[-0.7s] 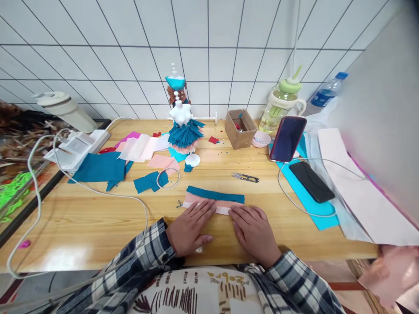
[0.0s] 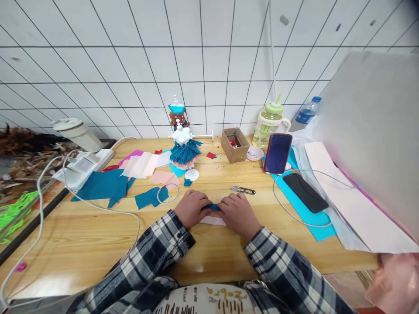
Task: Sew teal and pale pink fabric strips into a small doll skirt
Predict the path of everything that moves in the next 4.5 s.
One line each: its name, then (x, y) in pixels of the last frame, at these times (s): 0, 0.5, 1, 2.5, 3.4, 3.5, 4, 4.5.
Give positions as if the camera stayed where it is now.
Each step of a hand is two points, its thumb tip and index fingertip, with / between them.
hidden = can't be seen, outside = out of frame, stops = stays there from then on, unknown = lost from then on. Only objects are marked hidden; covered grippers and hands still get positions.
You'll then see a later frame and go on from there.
thin white tape roll: (168, 193) (168, 193) (169, 193) (204, 210) (200, 211) stops
left hand: (212, 210)/(212, 206) (210, 205)/(211, 202) (167, 204)/(170, 194) (203, 228)/(209, 218) (205, 228)/(209, 219) (206, 228)/(210, 219) (204, 226)/(207, 225) (200, 226)/(204, 226)
right hand: (218, 211)/(222, 211) (222, 206)/(222, 209) (223, 203)/(222, 205) (209, 223)/(206, 206) (211, 222)/(209, 218) (211, 223)/(209, 219) (212, 222)/(207, 213) (213, 226)/(208, 228)

